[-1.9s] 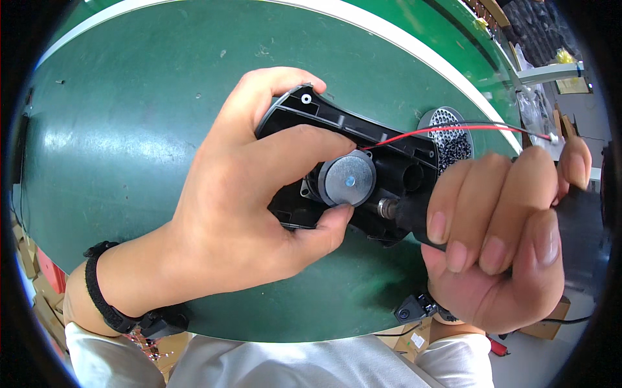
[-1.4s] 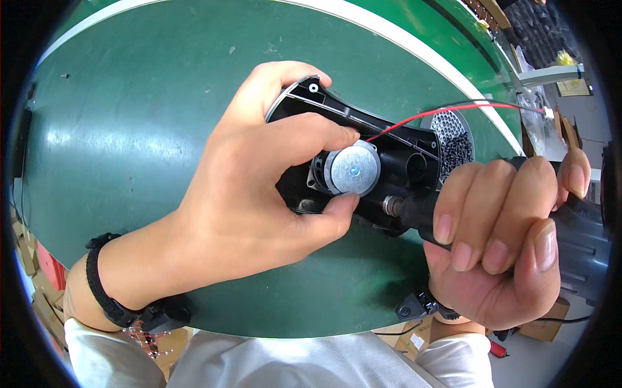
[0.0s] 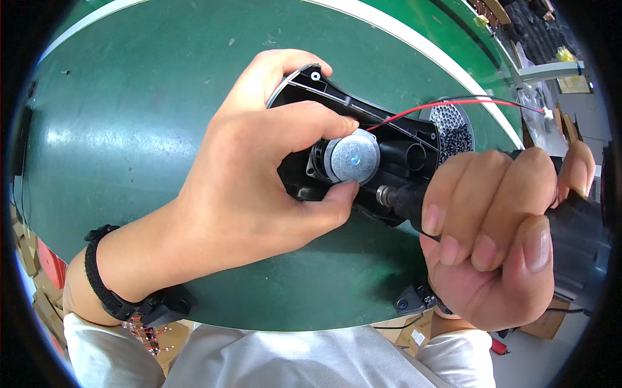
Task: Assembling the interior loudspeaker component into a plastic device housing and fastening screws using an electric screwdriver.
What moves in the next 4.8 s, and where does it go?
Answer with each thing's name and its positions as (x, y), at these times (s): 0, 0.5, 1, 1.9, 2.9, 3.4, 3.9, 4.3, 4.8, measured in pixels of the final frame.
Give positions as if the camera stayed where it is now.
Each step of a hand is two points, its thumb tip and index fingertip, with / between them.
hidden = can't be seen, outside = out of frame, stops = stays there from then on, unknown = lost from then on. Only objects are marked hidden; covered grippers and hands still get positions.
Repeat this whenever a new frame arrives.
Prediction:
black electric screwdriver: (535, 231) (533, 228) (536, 250) (589, 212) (566, 128) (558, 124) (583, 194) (572, 231) (565, 215)
black plastic housing with loudspeaker: (350, 150) (347, 150) (347, 154) (340, 154) (317, 115) (314, 126) (335, 139) (334, 139) (339, 141)
left hand: (324, 183)/(349, 132) (322, 183)/(346, 131) (325, 188)/(345, 134) (310, 187)/(319, 120) (298, 187)/(312, 92) (275, 177)/(310, 84) (291, 192)/(340, 113) (285, 197)/(357, 120) (272, 204)/(346, 121)
right hand: (541, 233)/(566, 172) (545, 221)/(565, 152) (522, 253)/(551, 177) unknown

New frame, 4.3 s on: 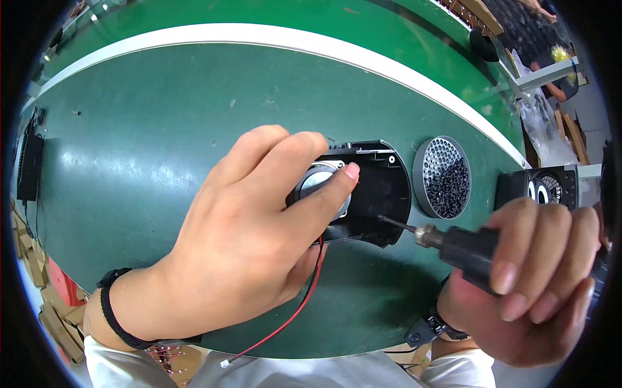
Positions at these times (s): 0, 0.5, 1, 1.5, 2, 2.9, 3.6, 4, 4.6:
black electric screwdriver: (544, 272) (535, 261) (536, 258) (536, 253) (518, 252) (497, 265) (537, 256) (517, 179) (591, 195)
black plastic housing with loudspeaker: (338, 196) (334, 202) (339, 205) (343, 207) (339, 203) (335, 205) (358, 208) (327, 200) (305, 171)
left hand: (297, 245)/(356, 181) (287, 255)/(347, 184) (287, 238)/(346, 189) (321, 247)/(351, 193) (338, 222)/(344, 160) (332, 210)/(335, 159) (349, 188)/(353, 153) (322, 146)/(325, 133) (260, 182)/(256, 176)
right hand: (579, 286)/(574, 265) (564, 285)/(585, 212) (567, 274)/(584, 208) (570, 261)/(582, 200) (554, 260)/(565, 205) (515, 273)/(539, 204) (464, 231)/(506, 189) (448, 191)/(495, 128) unknown

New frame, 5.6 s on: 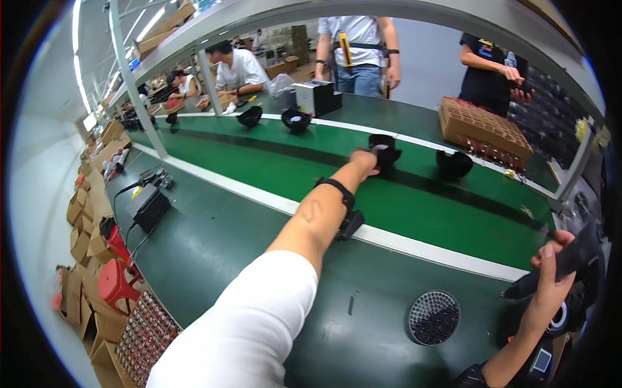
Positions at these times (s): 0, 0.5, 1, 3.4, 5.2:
black electric screwdriver: (562, 262) (547, 268) hidden (544, 275) (522, 292)
left hand: (378, 149)/(370, 154) (347, 178)/(347, 179) (311, 208)/(316, 206) (315, 219)/(318, 215) (322, 223)/(326, 222)
right hand: (547, 247)/(556, 232) (552, 239)/(565, 221) unknown

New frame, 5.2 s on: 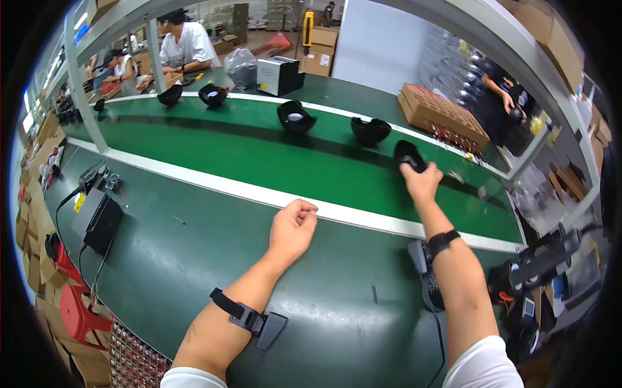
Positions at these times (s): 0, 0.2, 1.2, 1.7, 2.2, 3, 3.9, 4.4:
black electric screwdriver: (539, 260) (539, 260) (544, 236) (545, 230) (524, 264) (502, 245) (521, 261) (501, 313)
black plastic housing with loudspeaker: (409, 158) (378, 190) (377, 313) (376, 313) (375, 314) (375, 312) (372, 312) (384, 312)
left hand: (311, 214)/(312, 213) (310, 215)/(310, 207) (362, 327)/(376, 300) (361, 326)/(372, 301) (360, 328)/(372, 301) (356, 328)/(366, 302) (359, 327)/(369, 301) (360, 327)/(375, 302)
right hand: (402, 167)/(426, 165) (378, 203)/(404, 189) (532, 340)/(547, 326) (544, 255)/(544, 236) (528, 249)/(524, 230) (480, 241)/(492, 222) (520, 250)/(520, 236) (487, 309)/(485, 294)

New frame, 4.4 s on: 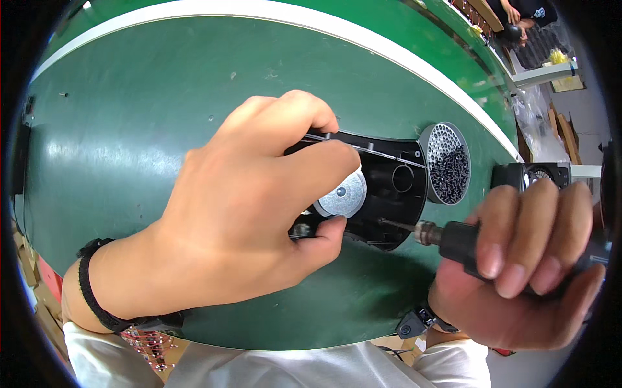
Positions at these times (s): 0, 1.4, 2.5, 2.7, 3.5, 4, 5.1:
black electric screwdriver: (539, 257) (523, 261) (574, 246) (570, 210) (559, 153) (550, 150) (544, 274)
black plastic housing with loudspeaker: (352, 190) (351, 206) (439, 225) (413, 212) (398, 199) (390, 207) (370, 241)
left hand: (305, 221)/(336, 170) (307, 225)/(343, 177) (320, 217)/(346, 173) (308, 206)/(312, 161) (295, 236)/(336, 156) (295, 250)/(333, 178) (301, 253)/(342, 203)

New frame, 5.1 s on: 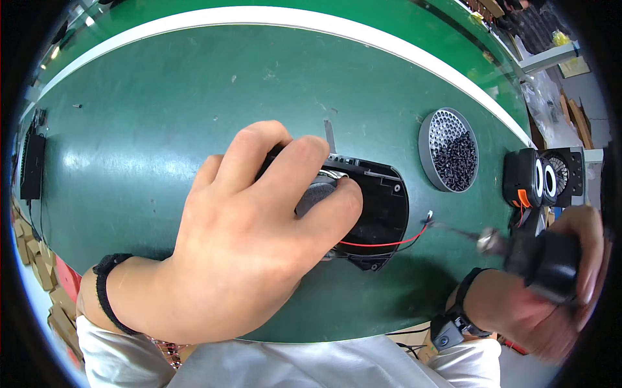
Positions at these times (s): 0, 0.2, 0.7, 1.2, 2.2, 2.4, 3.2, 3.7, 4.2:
black electric screwdriver: (559, 264) (527, 280) (506, 267) (524, 276) (549, 297) hidden hidden hidden hidden
black plastic housing with loudspeaker: (338, 209) (318, 216) (284, 208) (298, 220) (265, 195) (262, 258) outside stops
left hand: (309, 245)/(344, 192) (304, 245)/(341, 196) (304, 248)/(339, 199) (312, 247)/(342, 197) (336, 263)/(346, 250) (350, 262)/(364, 258) (394, 338)/(390, 322) (390, 321)/(387, 306) (388, 308)/(370, 294)

